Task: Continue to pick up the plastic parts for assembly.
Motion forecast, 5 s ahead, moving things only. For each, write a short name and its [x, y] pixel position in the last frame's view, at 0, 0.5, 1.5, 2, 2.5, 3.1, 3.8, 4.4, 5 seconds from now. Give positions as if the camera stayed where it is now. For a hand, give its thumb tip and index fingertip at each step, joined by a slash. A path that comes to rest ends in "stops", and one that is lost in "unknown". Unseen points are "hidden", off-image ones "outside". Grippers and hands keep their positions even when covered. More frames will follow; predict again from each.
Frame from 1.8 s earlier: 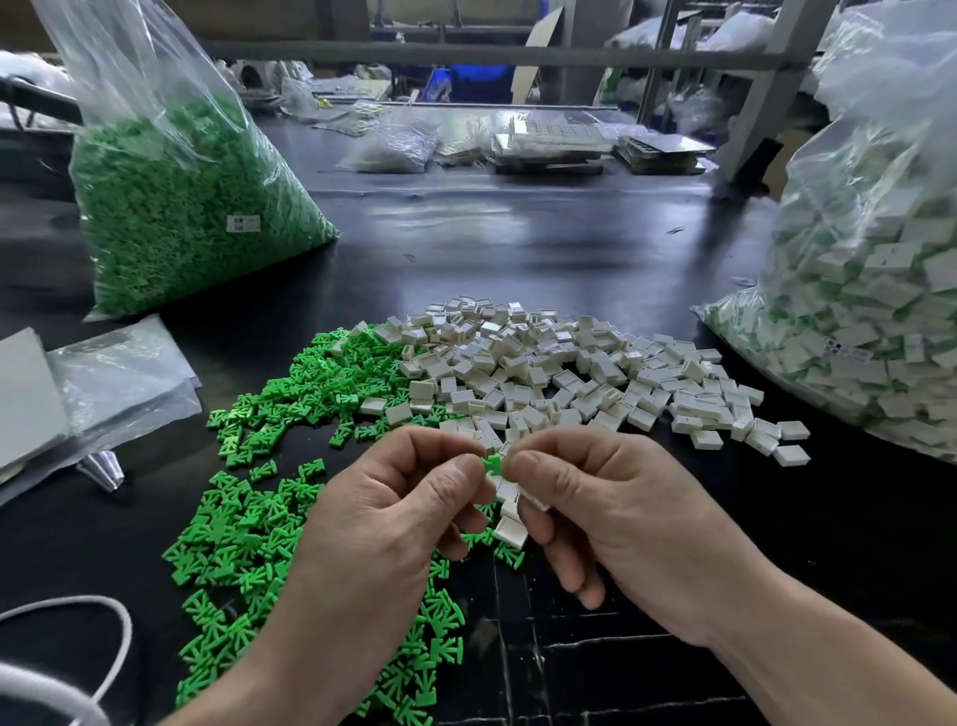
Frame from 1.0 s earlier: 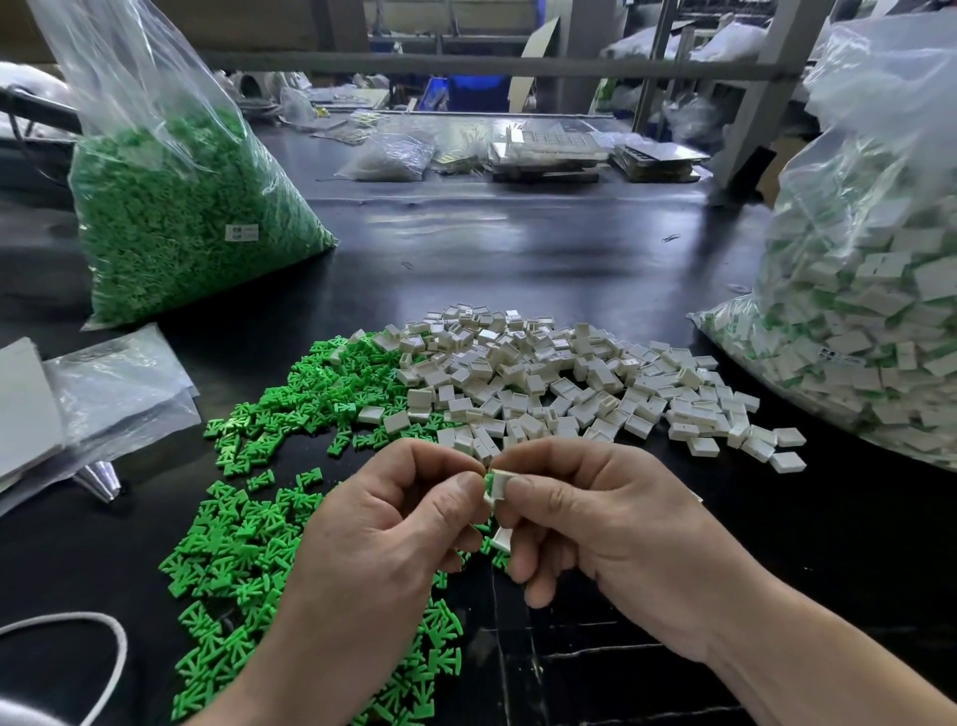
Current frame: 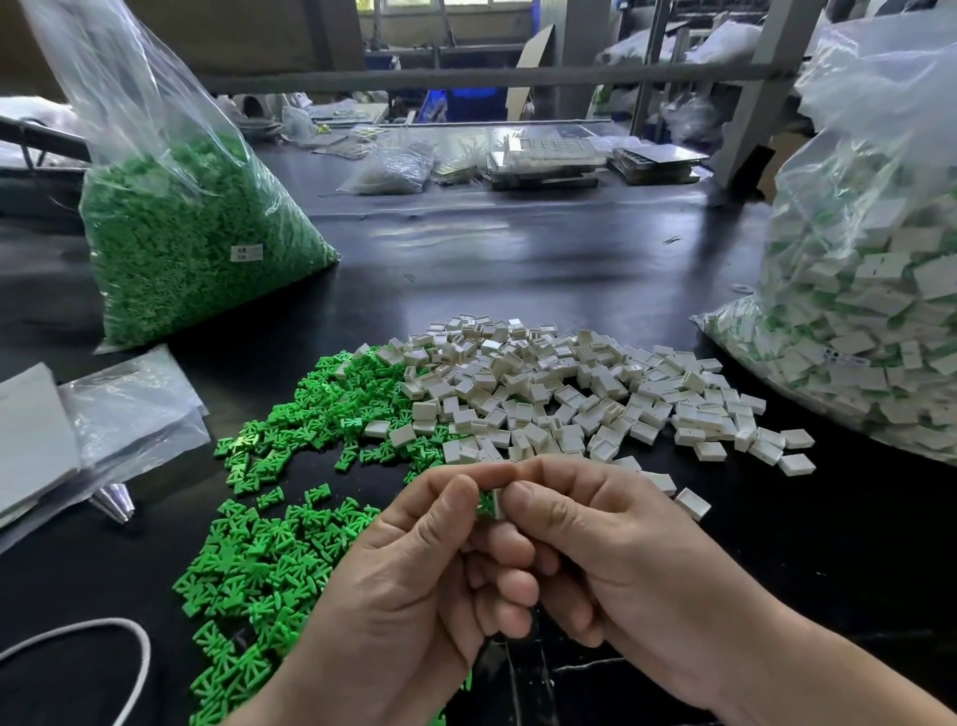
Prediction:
green plastic clip: [486, 504] [487, 499] [490, 489] hidden hidden [625, 491] hidden hidden [569, 546]
left hand: [499, 524]/[529, 481] [497, 510]/[516, 493] [488, 501]/[495, 484] [487, 537]/[490, 517] [487, 498]/[480, 496] [505, 562]/[482, 515] [479, 545]/[467, 541] [485, 536]/[479, 531] [486, 518]/[493, 510]
right hand: [500, 493]/[473, 515] [489, 510]/[497, 554] [498, 486]/[492, 539] [481, 509]/[508, 567] [497, 501]/[507, 547] [581, 469]/[574, 454] [502, 541]/[477, 496] [490, 537]/[508, 523] [525, 493]/[501, 506]

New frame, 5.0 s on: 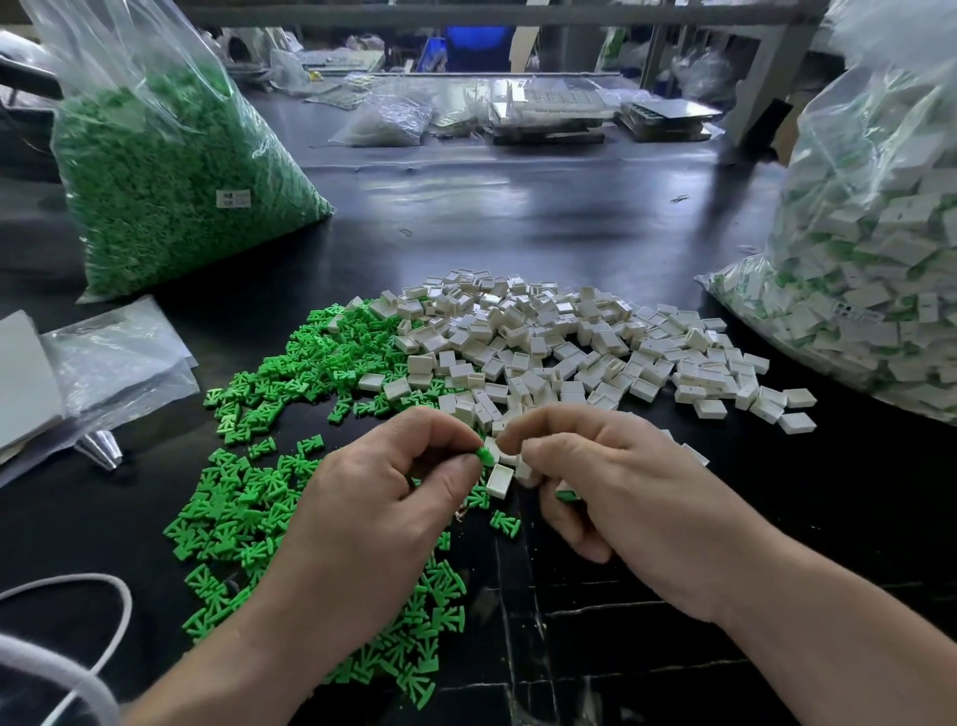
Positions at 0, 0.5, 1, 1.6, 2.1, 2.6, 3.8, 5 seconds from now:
green plastic clip: [567, 495] [563, 502] [558, 509] hidden hidden hidden [576, 467] hidden
green plastic clip: [484, 457] [490, 449] [486, 448] [483, 461] [472, 438] hidden [561, 413] hidden
white plastic housing: [508, 457] [506, 454] [498, 450] [492, 462] [484, 438] hidden [561, 434] hidden
left hand: [483, 466]/[490, 459] [475, 458]/[488, 435] [488, 431]/[499, 426] [493, 453]/[515, 441] [473, 424]/[516, 409] [494, 455]/[509, 441] [483, 460]/[472, 431] [490, 486]/[506, 436]
right hand: [523, 444]/[498, 456] [501, 453]/[467, 441] [496, 441]/[503, 494] [499, 450]/[471, 484] [497, 428]/[491, 474] [487, 443]/[463, 482] [563, 434]/[552, 419] [527, 458]/[521, 450]

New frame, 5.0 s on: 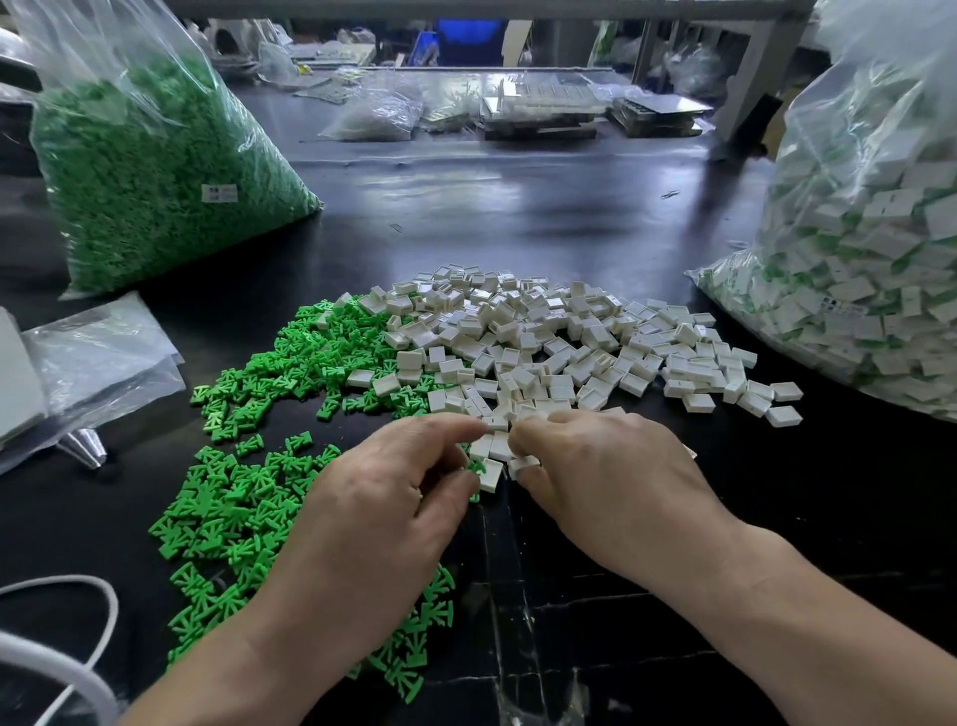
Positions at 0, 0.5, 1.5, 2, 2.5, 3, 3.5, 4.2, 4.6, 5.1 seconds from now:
green plastic clip: hidden hidden [474, 435] [465, 451] [473, 490] hidden hidden [430, 491] [477, 469] [516, 452]
white plastic housing: hidden [512, 456] [487, 446] [477, 454] [486, 494] [479, 462] [464, 473] [439, 491] [492, 472] [533, 453]
left hand: [478, 481]/[495, 430] [481, 468]/[490, 455] [453, 439]/[471, 456] [450, 456]/[458, 485] [462, 484]/[459, 516] [475, 465]/[466, 483] [411, 396]/[525, 475] [432, 401]/[470, 403] [482, 484]/[489, 452] [481, 475]/[484, 435]
right hand: [517, 452]/[511, 444] [500, 448]/[529, 455] [487, 456]/[487, 471] [479, 453]/[487, 482] [486, 490]/[504, 515] [480, 461]/[495, 500] [396, 546]/[416, 601] [436, 487]/[459, 528] [487, 470]/[498, 486] [530, 464]/[530, 466]

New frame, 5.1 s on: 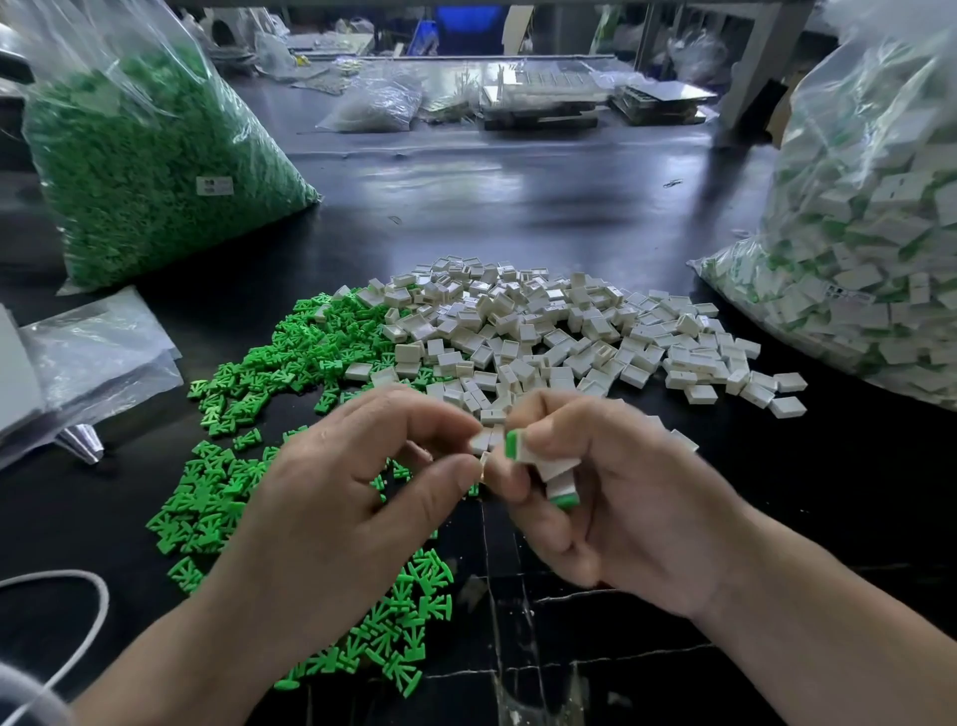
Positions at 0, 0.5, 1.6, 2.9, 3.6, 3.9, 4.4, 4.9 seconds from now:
left hand: [476, 469]/[480, 428] [494, 489]/[496, 484] [423, 457]/[415, 446] [456, 442]/[463, 440] [477, 429]/[512, 416] [479, 445]/[505, 438] [475, 449]/[504, 426] [474, 439]/[503, 421]
right hand: [526, 457]/[526, 459] [508, 415]/[507, 426] [507, 401]/[492, 432] [481, 428]/[495, 470] [484, 442]/[459, 471] [476, 455]/[468, 488] [475, 439]/[436, 459] [474, 425]/[442, 451]

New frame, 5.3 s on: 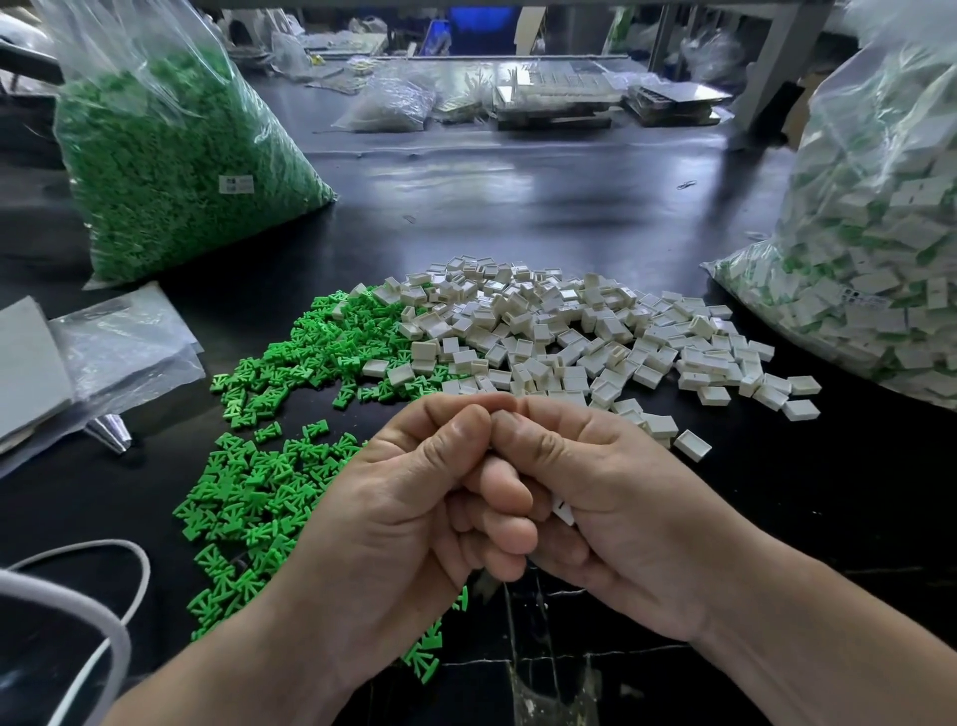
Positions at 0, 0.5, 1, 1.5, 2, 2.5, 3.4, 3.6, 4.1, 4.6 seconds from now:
green plastic clip: hidden hidden [504, 421] [588, 389] hidden hidden hidden hidden hidden hidden
white plastic housing: hidden hidden [513, 417] [604, 397] hidden hidden hidden hidden hidden hidden
green plastic clip: hidden hidden hidden hidden hidden hidden hidden [452, 413] [482, 440] [479, 428]
white plastic housing: hidden hidden hidden hidden hidden hidden hidden [519, 437] [504, 442] [495, 437]
left hand: [497, 420]/[522, 408] [495, 413]/[532, 397] [520, 442]/[511, 417] [483, 429]/[488, 365] [477, 476]/[481, 430] [508, 441]/[485, 370] [452, 417]/[463, 416] [443, 409]/[476, 426] [460, 422]/[499, 446] [464, 422]/[488, 444]
right hand: [498, 420]/[462, 454] [507, 409]/[465, 445] [516, 415]/[506, 459] [585, 386]/[573, 385] [537, 411]/[530, 411] [512, 416]/[514, 442] [498, 442]/[487, 448] [506, 453]/[486, 440] [491, 453]/[491, 467] [490, 440]/[491, 458]

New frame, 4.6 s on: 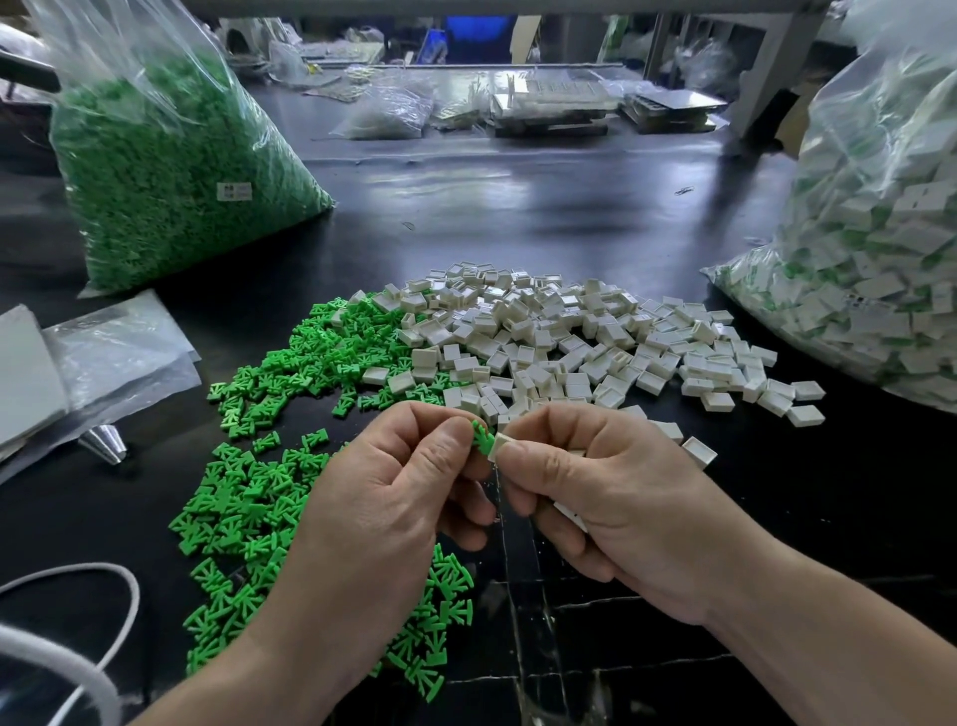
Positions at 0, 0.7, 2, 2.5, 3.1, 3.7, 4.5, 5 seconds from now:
green plastic clip: [483, 437] [484, 437] hidden [450, 505] [511, 473] hidden hidden hidden
white plastic housing: [499, 446] [494, 440] hidden hidden [528, 473] [653, 416] hidden hidden
white plastic housing: hidden hidden hidden hidden hidden [585, 475] [584, 466] [558, 439]
left hand: [469, 432]/[492, 454] [471, 433]/[496, 468] [439, 375]/[512, 483] [482, 409]/[537, 425] [504, 480]/[500, 460] [443, 502]/[427, 480] [495, 485]/[494, 487] [502, 461]/[525, 462]
right hand: [495, 450]/[496, 468] [499, 438]/[485, 467] [412, 558]/[395, 584] [453, 493]/[465, 518] [525, 470]/[523, 484] [612, 398]/[598, 373] [554, 452]/[568, 442] [563, 441]/[555, 438]

